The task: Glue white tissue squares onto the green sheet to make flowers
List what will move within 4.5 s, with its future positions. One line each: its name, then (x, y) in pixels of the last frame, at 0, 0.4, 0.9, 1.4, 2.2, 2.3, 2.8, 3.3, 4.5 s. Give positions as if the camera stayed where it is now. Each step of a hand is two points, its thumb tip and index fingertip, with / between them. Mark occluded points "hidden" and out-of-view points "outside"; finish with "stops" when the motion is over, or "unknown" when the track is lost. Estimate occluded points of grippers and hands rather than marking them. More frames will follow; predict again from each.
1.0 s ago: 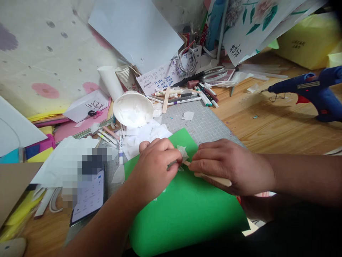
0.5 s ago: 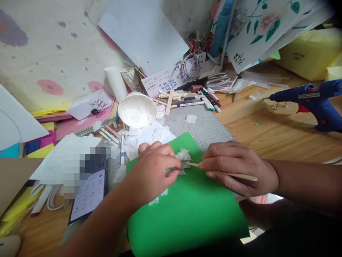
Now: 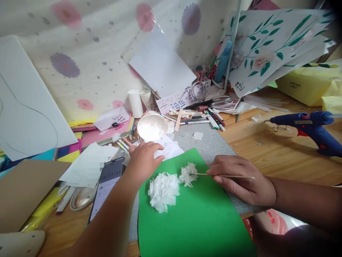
wooden craft stick: (224, 176) (224, 167) (229, 170) (223, 185) (228, 168) (226, 162) (219, 176) (223, 169) (215, 158)
left hand: (161, 155)/(162, 151) (165, 150)/(166, 153) (184, 171)/(185, 176) (182, 170)/(185, 175) (186, 178)/(193, 172) (188, 183)/(197, 177) (190, 184)/(193, 179) (188, 181)/(190, 188) (196, 188)/(197, 179)
right hand: (218, 177)/(209, 179) (217, 171)/(210, 174) (219, 174)/(211, 175) (211, 186)/(203, 184) (218, 170)/(214, 175) (217, 165)/(217, 174) (210, 180)/(207, 184) (214, 173)/(211, 178) (206, 161)/(206, 168)

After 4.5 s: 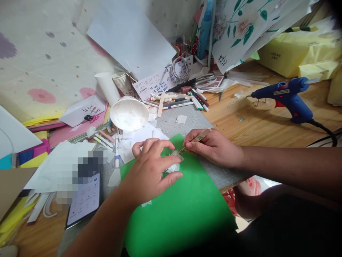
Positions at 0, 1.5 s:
wooden craft stick: (196, 140) (178, 134)
left hand: (179, 173)/(180, 165) (167, 158)/(166, 153)
right hand: (186, 145)/(187, 152) (174, 161)/(180, 159)

